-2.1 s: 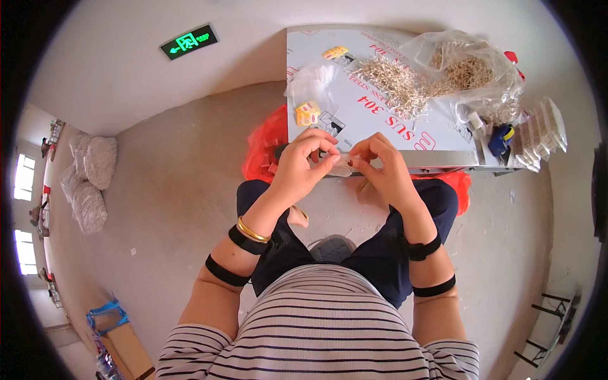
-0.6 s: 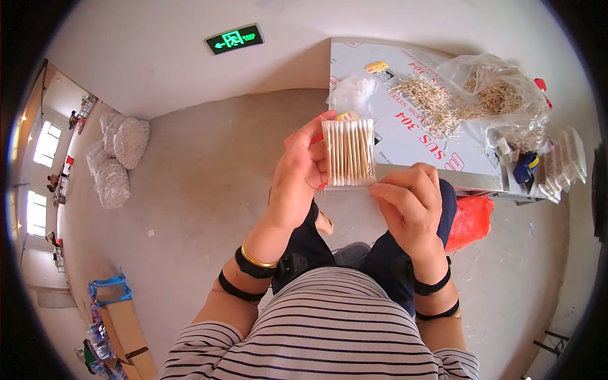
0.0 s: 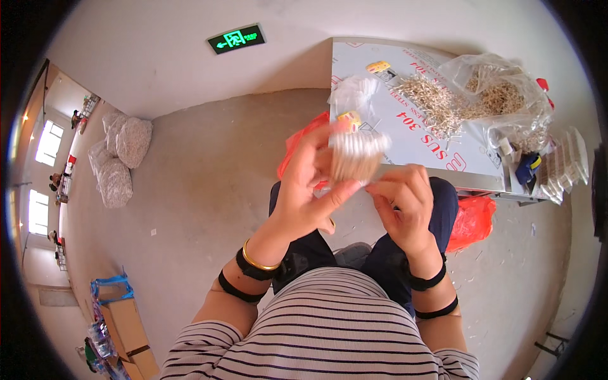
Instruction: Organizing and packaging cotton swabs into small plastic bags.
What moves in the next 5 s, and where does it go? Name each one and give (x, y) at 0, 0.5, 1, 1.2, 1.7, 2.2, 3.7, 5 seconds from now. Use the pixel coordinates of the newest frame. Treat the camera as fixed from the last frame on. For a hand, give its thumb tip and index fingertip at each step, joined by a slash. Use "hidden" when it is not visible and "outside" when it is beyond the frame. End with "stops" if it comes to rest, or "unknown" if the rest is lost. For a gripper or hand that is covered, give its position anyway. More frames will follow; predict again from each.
filled clear packet of cotton swabs: (357, 157) (351, 176) (344, 180) (348, 184) (352, 192) (356, 212) (361, 225) (354, 215)
left hand: (357, 184)/(339, 122) (333, 193)/(331, 133) (328, 195)/(336, 149) (327, 197)/(339, 150) (328, 200)/(338, 157) (341, 212)/(354, 177) (363, 221)/(366, 195) unknown
right hand: (371, 195)/(370, 183) (359, 198)/(358, 190) (369, 213)/(392, 200) (368, 202)/(400, 172) (368, 214)/(392, 167) (372, 223)/(387, 193) (380, 230)/(383, 227) (386, 223)/(408, 214)

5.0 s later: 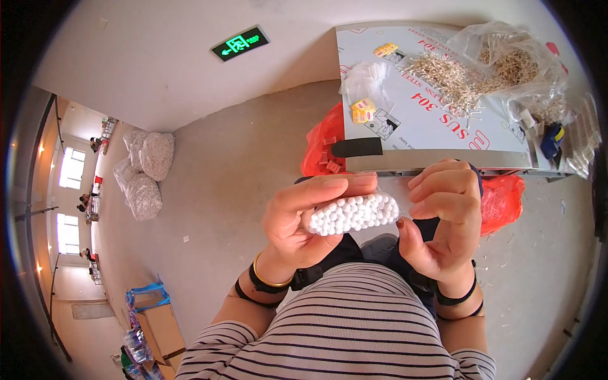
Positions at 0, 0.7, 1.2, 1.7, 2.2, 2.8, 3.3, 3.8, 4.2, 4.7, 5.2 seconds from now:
filled clear packet of cotton swabs: (353, 212) (370, 227) (370, 212) (349, 180) (333, 196) hidden hidden hidden hidden hidden hidden
small empty clear plastic bag: hidden hidden hidden hidden hidden hidden hidden hidden (375, 100) (372, 94) (346, 100)
right hand: (392, 217)/(412, 207) (371, 214)/(368, 181) (372, 208)/(374, 182) (364, 205)/(366, 187) (415, 166)/(412, 172) (407, 170)/(403, 174) (463, 68)/(457, 64) (430, 64)/(424, 62) (426, 62)/(419, 66) (383, 86)/(381, 92) (346, 117)/(349, 115)

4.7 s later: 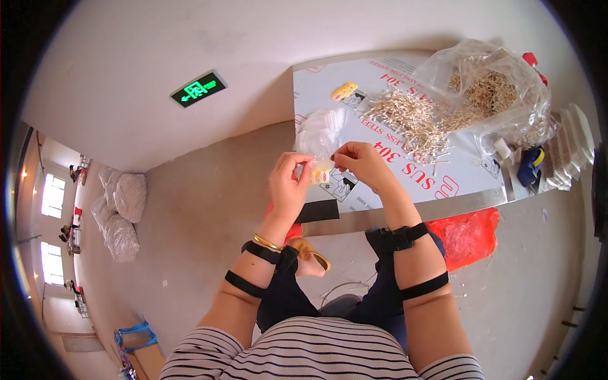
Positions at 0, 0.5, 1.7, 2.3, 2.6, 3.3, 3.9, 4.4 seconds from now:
small empty clear plastic bag: (320, 165) (291, 177) (267, 189) (258, 202) (252, 204) (271, 223) (263, 239) (252, 259)
left hand: (308, 162)/(308, 158) (288, 191)/(291, 191) (249, 211)/(256, 213) (256, 217)/(255, 225) (227, 203)/(220, 190) (284, 230)/(244, 193) (280, 242)/(254, 223) (271, 268)/(245, 250)
right hand: (332, 154)/(332, 158) (291, 198)/(295, 194) (258, 220)/(268, 217) (272, 201)/(277, 201) (275, 206)/(277, 203) (291, 212)/(275, 206) (277, 233)/(263, 222) (270, 256)/(258, 243)

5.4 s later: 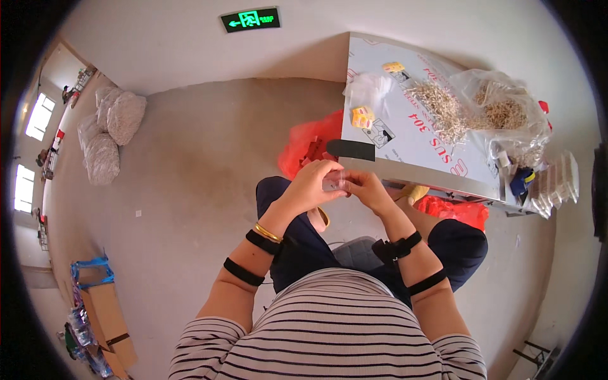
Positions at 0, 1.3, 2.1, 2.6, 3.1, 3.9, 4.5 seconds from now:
small empty clear plastic bag: (333, 180) (343, 148) (336, 145) stops
small bunch of wooden cotton swabs: hidden hidden hidden hidden (447, 137) (413, 135) (412, 138)
left hand: (343, 196)/(340, 169) (343, 161)/(348, 140) (387, 152)/(385, 131) (405, 150)/(410, 136) (404, 151)/(411, 137) (406, 153)/(409, 132) (406, 153)/(407, 139)

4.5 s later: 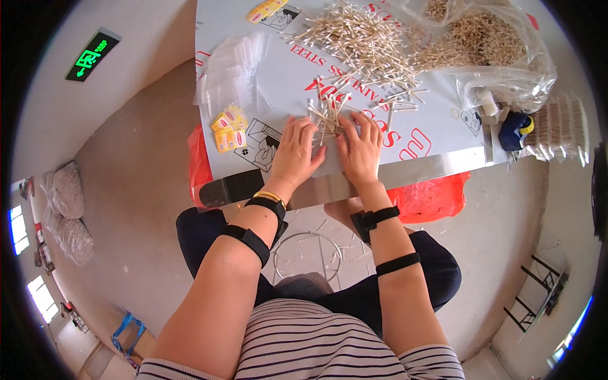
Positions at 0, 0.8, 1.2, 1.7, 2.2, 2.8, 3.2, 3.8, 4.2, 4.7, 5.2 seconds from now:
small bunch of wooden cotton swabs: (328, 116) (329, 123) (321, 117) (311, 113) (311, 113) (311, 113) (311, 113) (322, 110) (315, 116) stops
left hand: (322, 147)/(316, 126) (334, 137)/(342, 105) (322, 127)/(319, 111) (315, 74)/(315, 72) (446, 168)/(440, 160) (371, 109)/(373, 100) (352, 95)/(351, 91) (324, 130)/(315, 77) (310, 131)/(312, 90) (300, 134)/(289, 105) (291, 130)/(288, 121)
right hand: (342, 137)/(345, 117) (361, 136)/(364, 119) (360, 136)/(362, 119) (360, 136)/(362, 118) (355, 135)/(357, 119) (355, 137)/(362, 120) unknown

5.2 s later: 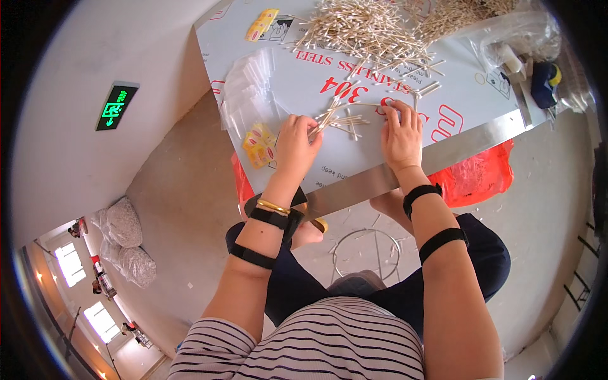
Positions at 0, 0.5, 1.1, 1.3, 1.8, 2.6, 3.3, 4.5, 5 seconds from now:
left hand: (318, 134)/(313, 126) (334, 143)/(316, 117) (323, 102)/(318, 97) (331, 94)/(324, 95) (311, 102)/(309, 100) (421, 99)/(421, 83) (331, 129)/(322, 100) (337, 135)/(331, 112) (329, 102)/(331, 86)
right hand: (388, 125)/(386, 107) (388, 124)/(385, 107) (389, 124)/(386, 107) (388, 124)/(385, 106) (386, 125)/(384, 107) (386, 124)/(387, 104) (388, 124)/(385, 107) (361, 124)/(359, 99) (360, 131)/(360, 116)

